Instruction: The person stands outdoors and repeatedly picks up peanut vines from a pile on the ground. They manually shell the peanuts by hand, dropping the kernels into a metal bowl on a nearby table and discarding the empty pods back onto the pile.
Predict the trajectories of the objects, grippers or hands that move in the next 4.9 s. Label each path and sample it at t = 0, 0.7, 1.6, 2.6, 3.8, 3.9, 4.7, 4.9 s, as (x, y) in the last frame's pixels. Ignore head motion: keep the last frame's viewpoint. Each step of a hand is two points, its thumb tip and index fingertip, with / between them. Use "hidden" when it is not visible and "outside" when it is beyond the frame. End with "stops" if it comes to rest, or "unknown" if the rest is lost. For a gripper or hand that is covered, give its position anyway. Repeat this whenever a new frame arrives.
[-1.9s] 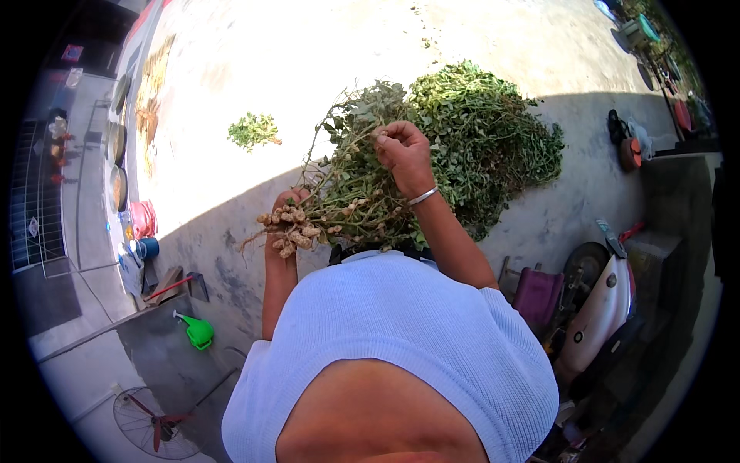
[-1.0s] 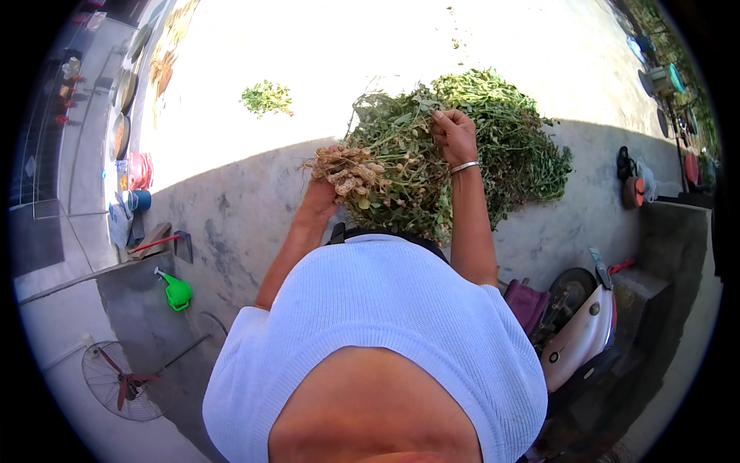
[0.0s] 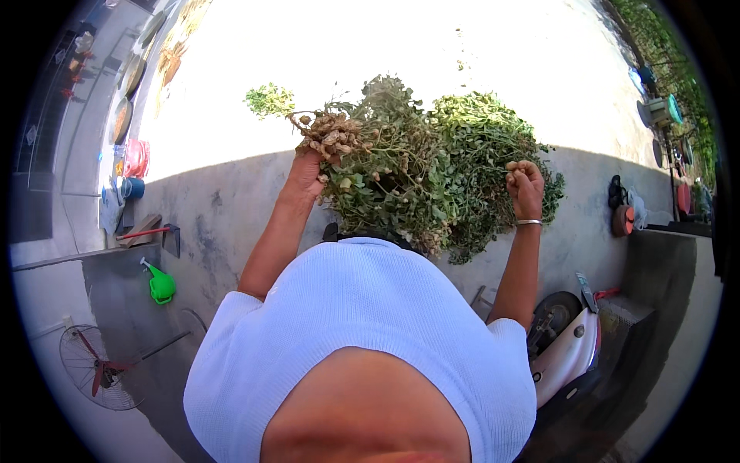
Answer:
left hand: (329, 142)/(330, 133) (365, 152)/(371, 136) (368, 154)/(366, 140) (358, 151)/(361, 147) (370, 180)/(366, 160) (371, 179)/(366, 159) (367, 176)/(366, 153) (366, 176)/(364, 153)
right hand: (516, 169)/(519, 166) (392, 128)/(389, 136) (389, 146)/(386, 140) (385, 146)/(386, 148) (377, 163)/(384, 158) (377, 162)/(383, 156) (388, 158)/(384, 152) (389, 160)/(389, 146)

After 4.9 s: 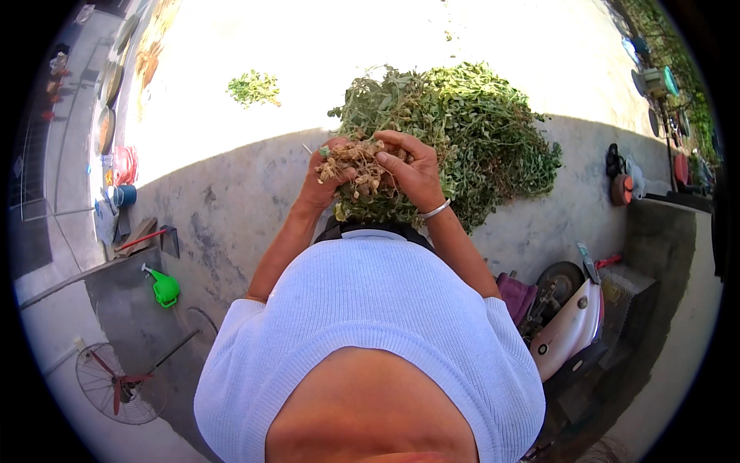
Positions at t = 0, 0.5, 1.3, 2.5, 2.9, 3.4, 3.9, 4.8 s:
left hand: (356, 172)/(352, 147) (359, 173)/(353, 150) (368, 162)/(366, 151) (352, 168)/(343, 147) (348, 170)/(353, 156) (364, 175)/(362, 158) (372, 179)/(369, 158) (374, 145)/(373, 138)
right hand: (379, 155)/(378, 138) (377, 157)/(380, 151) (376, 147)/(383, 141) (433, 155)/(426, 184) (395, 155)/(385, 150) (375, 170)/(371, 154) (406, 161)/(404, 167) (386, 130)/(389, 129)

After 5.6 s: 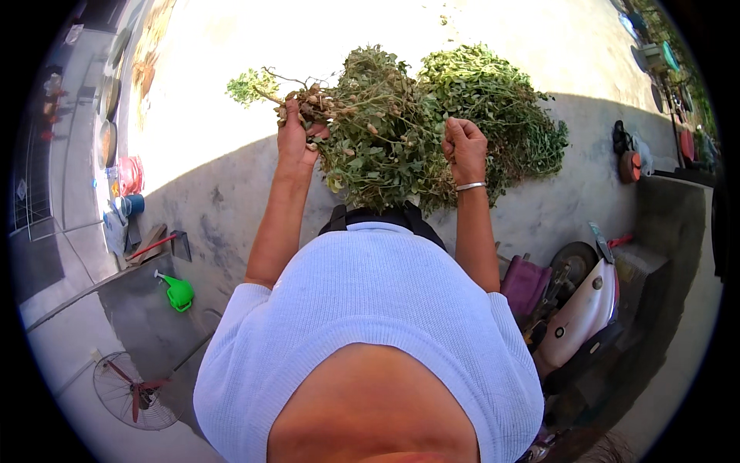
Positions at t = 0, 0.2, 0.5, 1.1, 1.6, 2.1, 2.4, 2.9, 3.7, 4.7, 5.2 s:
bunch of leafy peanut vines with roots and pods: (368, 130) (370, 130) (368, 128) (369, 130) (379, 129) (394, 126) (385, 117) (389, 101) (391, 107) (398, 112) (398, 112)
handful of peanut pods: hidden hidden hidden hidden hidden hidden (537, 152) (418, 159) (403, 171) hidden hidden
left hand: (290, 99)/(310, 102) (289, 101)/(312, 104) (295, 106)/(318, 108) (310, 113)/(330, 115) (320, 106)/(338, 111) (344, 95)/(360, 103) (313, 79)/(328, 80) (326, 52)/(350, 44) (332, 63)/(353, 61) (381, 127)/(364, 103) (365, 130)/(358, 115)
right hand: (449, 119)/(449, 127) (419, 133)/(421, 129) (357, 138)/(359, 125) (367, 132)/(378, 132) (378, 127)/(381, 141) (403, 120)/(403, 130) (540, 128)/(535, 133) (420, 140)/(415, 134) (400, 158)/(401, 165) (373, 138)/(377, 143) (357, 151)/(356, 165)

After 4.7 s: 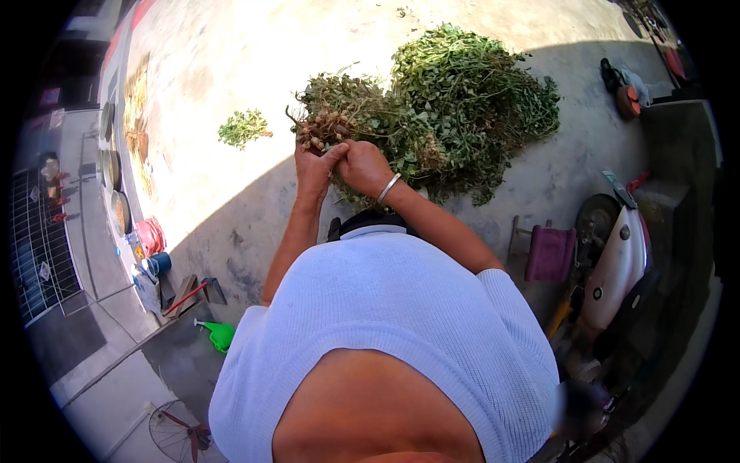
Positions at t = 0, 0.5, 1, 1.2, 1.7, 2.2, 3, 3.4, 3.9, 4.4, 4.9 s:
bunch of leafy peanut vines with roots and pods: (356, 123) (358, 122) (349, 135) (352, 135) (355, 146) (354, 149) (362, 152) (360, 151) (362, 150) (351, 147) (358, 157)
handful of peanut pods: hidden hidden (394, 173) (389, 173) (386, 184) (393, 173) (390, 173) (389, 172) (384, 169) (414, 169) (396, 178)
left hand: (342, 142)/(323, 124) (332, 148)/(322, 136) (303, 147)/(301, 140) (303, 149)/(302, 145) (312, 159)/(310, 147) (309, 170)/(306, 153) (342, 176)/(336, 158) (338, 168)/(334, 151) (333, 164)/(329, 151) (307, 159)/(305, 152) (329, 178)/(324, 157)
right hand: (340, 154)/(347, 157) (329, 171)/(333, 184) (379, 157)/(378, 166) (382, 153)/(378, 156) (372, 165)/(375, 171) (382, 173)/(377, 172) (369, 156)/(374, 159) (375, 153)/(371, 161) (370, 169)/(369, 174) (405, 146)/(395, 151) (359, 164)/(364, 161)

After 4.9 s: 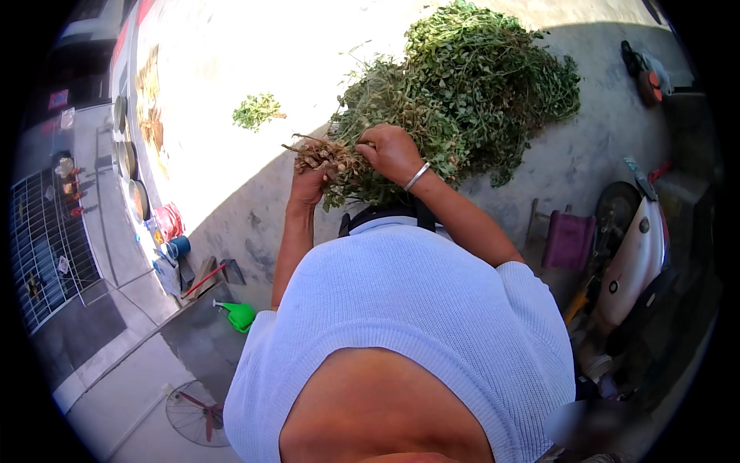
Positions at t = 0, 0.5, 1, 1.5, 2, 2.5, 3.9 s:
bunch of leafy peanut vines with roots and pods: (361, 141) (371, 143) (386, 136) (395, 130) (386, 134) (377, 135) (375, 134)
handful of peanut pods: (399, 164) (382, 172) (431, 147) (472, 127) (405, 158) (397, 155) (402, 151)
left hand: (332, 164)/(327, 142) (346, 166)/(335, 148) (378, 186)/(382, 164) (372, 177)/(368, 165) (374, 185)/(372, 170) (375, 183)/(368, 170) (378, 177)/(372, 155)
right hand: (361, 148)/(367, 145) (374, 179)/(377, 172) (408, 164)/(410, 161) (458, 122)/(459, 125) (390, 168)/(387, 162) (382, 165)/(383, 165) (388, 156)/(392, 155)

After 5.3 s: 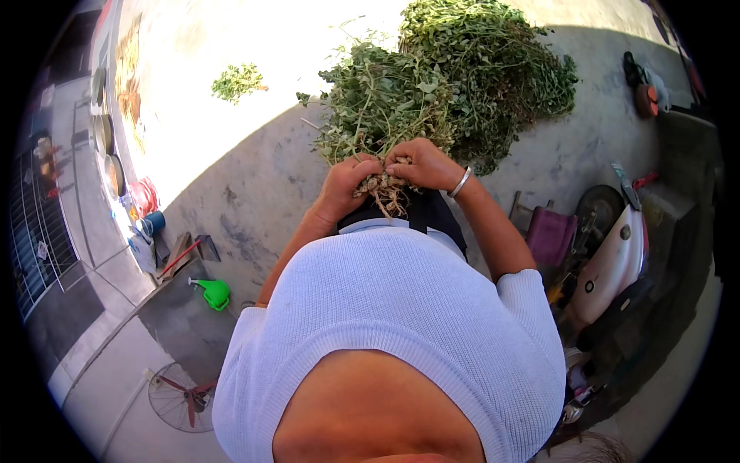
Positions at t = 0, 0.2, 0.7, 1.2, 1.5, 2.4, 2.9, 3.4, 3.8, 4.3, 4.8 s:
bunch of leafy peanut vines with roots and pods: (375, 130) (379, 125) (390, 116) (384, 112) (373, 116) (404, 115) (389, 77) (345, 59) (354, 87) (335, 91) (186, 98)
handful of peanut pods: (401, 161) (400, 158) (385, 151) (372, 115) (384, 104) (417, 75) (491, 146) hidden hidden hidden hidden
left hand: (372, 186)/(379, 169) (372, 176)/(376, 154) (365, 167)/(372, 145) (341, 138)/(348, 115) (332, 110)/(340, 87) (360, 70)/(362, 61) (247, 35)/(246, 36) (193, 59)/(197, 54) (179, 94)/(183, 94) (96, 114)/(98, 118) (65, 112)/(67, 113)
right hand: (392, 172)/(393, 168) (391, 166)/(394, 163) (378, 159)/(384, 152) (364, 123)/(369, 116) (356, 82)/(369, 80) (411, 74)/(415, 68) (499, 134)/(492, 123) (426, 118)/(423, 116) (495, 140)/(491, 142) (546, 152)/(542, 150) (550, 98)/(541, 96)

